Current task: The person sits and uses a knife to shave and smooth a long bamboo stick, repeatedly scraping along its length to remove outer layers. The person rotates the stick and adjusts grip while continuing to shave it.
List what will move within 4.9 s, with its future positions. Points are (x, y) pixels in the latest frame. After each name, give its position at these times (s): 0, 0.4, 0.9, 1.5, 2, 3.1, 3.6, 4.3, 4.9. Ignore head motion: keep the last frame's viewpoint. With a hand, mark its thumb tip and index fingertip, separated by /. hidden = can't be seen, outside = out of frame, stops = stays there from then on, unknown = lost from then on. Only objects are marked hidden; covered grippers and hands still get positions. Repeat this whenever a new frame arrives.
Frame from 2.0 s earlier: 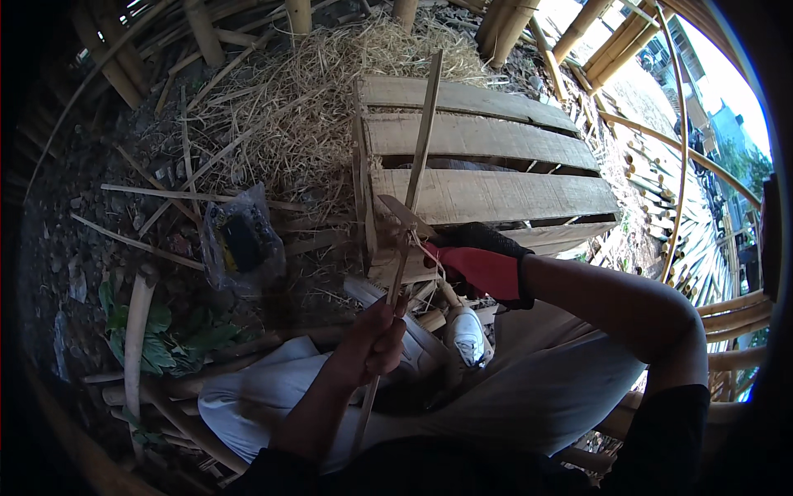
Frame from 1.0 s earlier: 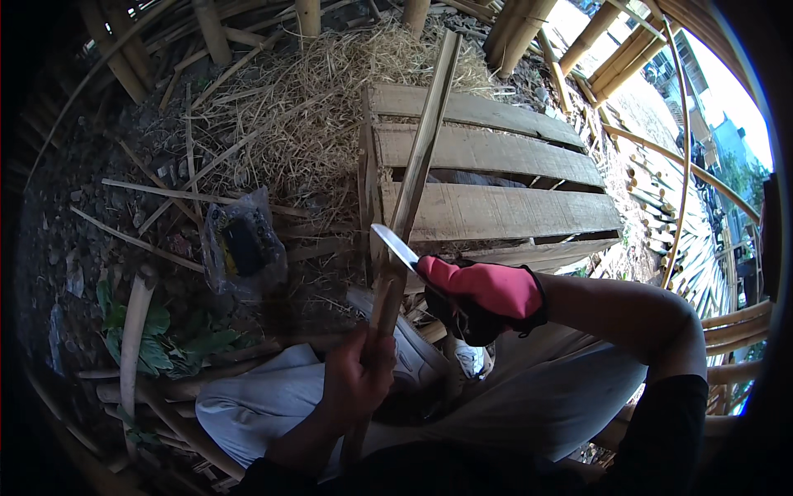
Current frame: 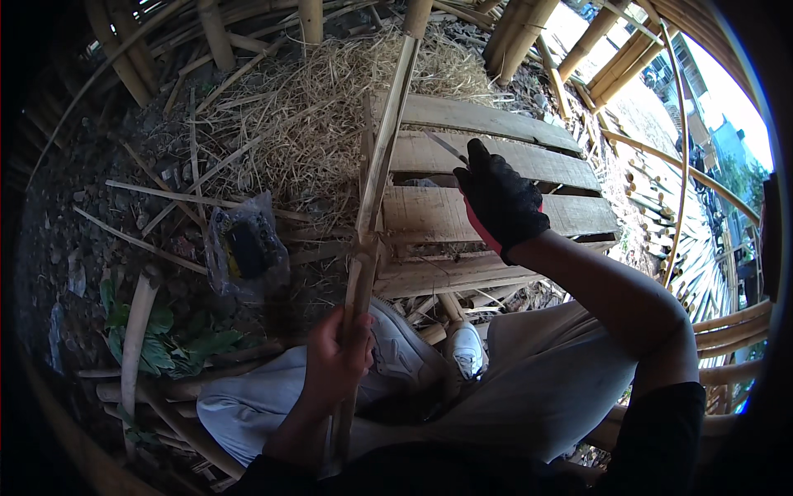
long split bamboo stick: (365, 248) (376, 250) (384, 260) (391, 251) (415, 268) (391, 265) (394, 263) (392, 276) (413, 315)
pink-handled knife: (461, 157) (460, 168) (458, 186) stops
left hand: (370, 317)/(371, 327) (376, 325)/(379, 334) (385, 333)/(383, 341) (355, 334)/(388, 366) (363, 355)/(393, 398) (369, 339)/(389, 361) (376, 338)/(390, 359) (365, 337)/(378, 370) (389, 351)/(394, 381)
right hand: (460, 180)/(470, 163) (432, 190)/(440, 170) (401, 251)/(413, 279) (383, 288)/(417, 272) (410, 317)/(471, 275) (430, 267)/(436, 254) (423, 258)/(421, 271) (446, 271)/(428, 260) (441, 284)/(442, 271)

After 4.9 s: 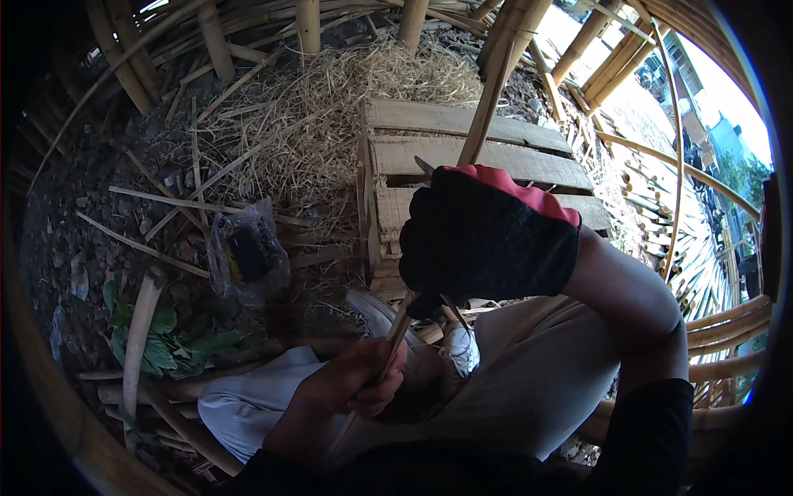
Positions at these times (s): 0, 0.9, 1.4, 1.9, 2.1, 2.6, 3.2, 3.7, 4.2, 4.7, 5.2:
long split bamboo stick: (405, 308) (375, 255) (368, 241) (367, 247) (370, 251) (370, 248) (366, 249) (372, 251) (385, 252) (400, 263) (397, 245)
left hand: (383, 341)/(388, 372) (358, 329)/(377, 350) (348, 315)/(371, 341) (349, 323)/(372, 349) (348, 323)/(373, 351) (353, 323)/(372, 346) (349, 325)/(370, 351) (356, 328)/(375, 354) (359, 327)/(379, 356) (365, 344)/(382, 377) (362, 334)/(384, 365)
right hand: (430, 275)/(430, 263) (401, 204)/(393, 250) (409, 254)/(398, 223) (394, 234)/(397, 214) (393, 228)/(400, 213) (409, 231)/(396, 217) (405, 242)/(405, 224) (409, 237)/(411, 280) (412, 233)/(403, 211) (435, 258)/(446, 237) (421, 254)/(425, 240)

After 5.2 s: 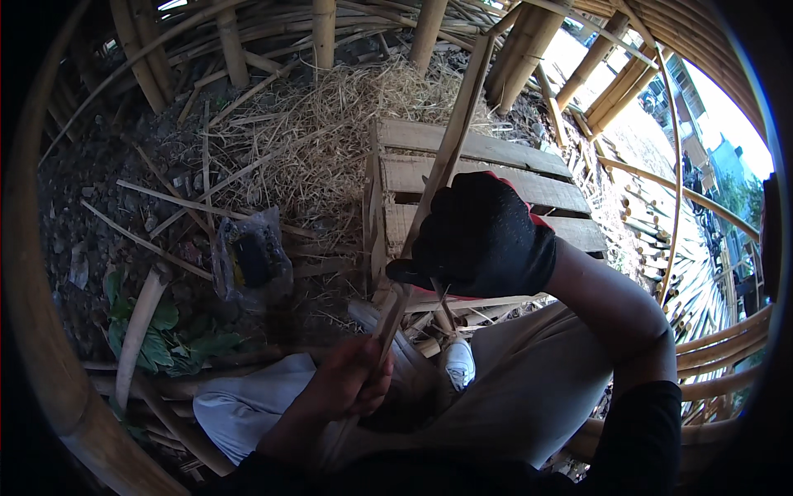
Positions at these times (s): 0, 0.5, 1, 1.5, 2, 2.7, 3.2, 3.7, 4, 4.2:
long split bamboo stick: (405, 257) (376, 261) (364, 250) (359, 248) (365, 258) (355, 245) (364, 252) (374, 259) (402, 277) (410, 282)
left hand: (368, 338)/(386, 369) (353, 331)/(372, 357) (344, 318)/(364, 345) (342, 318)/(362, 345) (348, 327)/(368, 354) (337, 309)/(359, 336) unknown
right hand: (429, 264)/(433, 251) (400, 237)/(375, 237) (411, 275)/(406, 241) (395, 236)/(397, 219) (388, 237)/(406, 286) (392, 242)/(375, 215) (402, 231)/(380, 212) (410, 264)/(423, 261) (444, 298)/(438, 292) (459, 312)/(440, 293)

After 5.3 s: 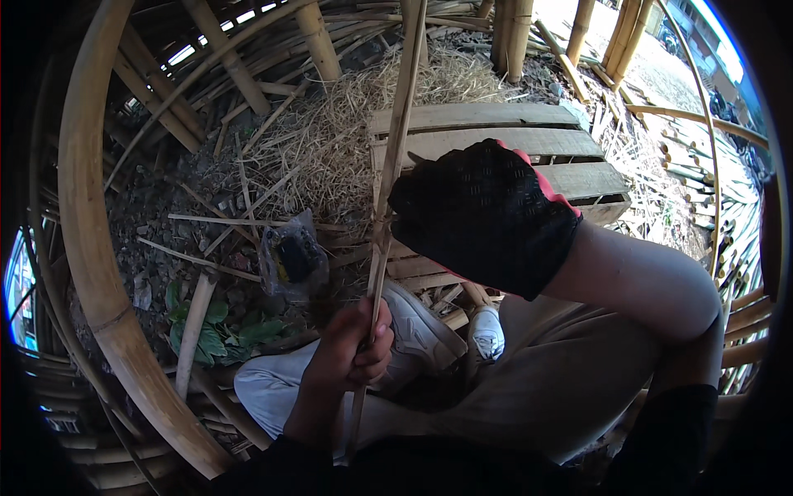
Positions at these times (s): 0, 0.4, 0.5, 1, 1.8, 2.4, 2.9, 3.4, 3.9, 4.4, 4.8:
long split bamboo stick: (382, 236) (379, 220) (379, 218) (371, 215) (423, 195) (540, 242) (493, 242) (473, 239) (515, 242) (528, 214) (505, 211)
left hand: (359, 298)/(378, 332) (346, 301)/(371, 337) (347, 298)/(373, 335) (334, 311)/(361, 347) (391, 274)/(413, 304) (446, 238)/(436, 194) (442, 207)/(433, 164) (442, 187)/(430, 144) (434, 231)/(426, 188) (514, 229)/(516, 251) (495, 229)/(503, 247)
right hand: (435, 226)/(437, 214) (442, 219)/(442, 204) (448, 219)/(440, 205) (449, 228)/(439, 202) (475, 193)/(486, 190) (580, 242)/(589, 234) (538, 251)/(543, 239) (502, 247)/(508, 229) (539, 246)/(543, 231) (552, 224)/(549, 212) (526, 214)/(526, 199)

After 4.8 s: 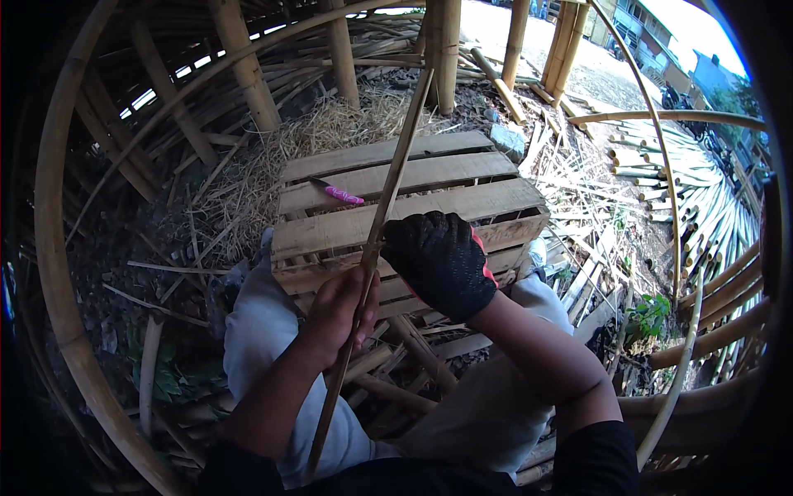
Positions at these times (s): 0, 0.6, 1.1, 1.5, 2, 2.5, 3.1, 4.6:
long split bamboo stick: (372, 250) (352, 243) (354, 253) (351, 241) (355, 255) (358, 252) (356, 255) (394, 302)
left hand: (360, 268)/(378, 284) (334, 256)/(351, 269) (337, 280)/(347, 289) (336, 261)/(346, 280) (348, 258)/(358, 281) (348, 257)/(361, 280) (348, 255)/(363, 280) (380, 277)/(397, 300)
right hand: (395, 250)/(395, 236) (374, 250)/(381, 243) (371, 290)/(384, 279) (371, 253)/(382, 247) (374, 270)/(371, 262) (387, 243)/(408, 206) (395, 242)/(382, 227) (422, 316)/(408, 318)

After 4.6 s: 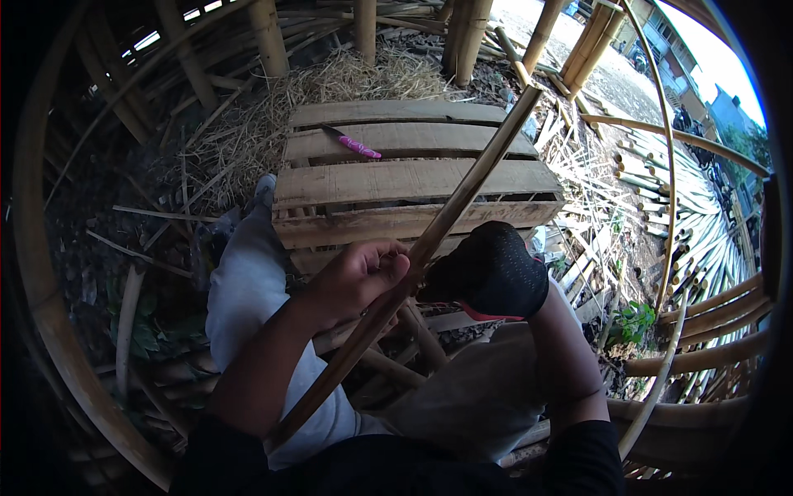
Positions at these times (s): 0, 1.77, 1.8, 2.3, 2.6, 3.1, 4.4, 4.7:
long split bamboo stick: (414, 270) (333, 238) (333, 238) (355, 247) (364, 254) (353, 256) (360, 261) (359, 260)
left hand: (404, 241)/(415, 268) (351, 158)/(363, 184) (352, 160)/(365, 185) (371, 179)/(384, 202) (386, 184)/(393, 214) (375, 179)/(385, 205) (384, 197)/(386, 215) (383, 193)/(387, 211)
right hand: (442, 289)/(427, 289) (414, 251)/(416, 223) (411, 243)/(414, 217) (379, 252)/(369, 237) (388, 266)/(390, 261) (383, 278)/(381, 266) (390, 245)/(394, 223) (383, 270)/(381, 248)

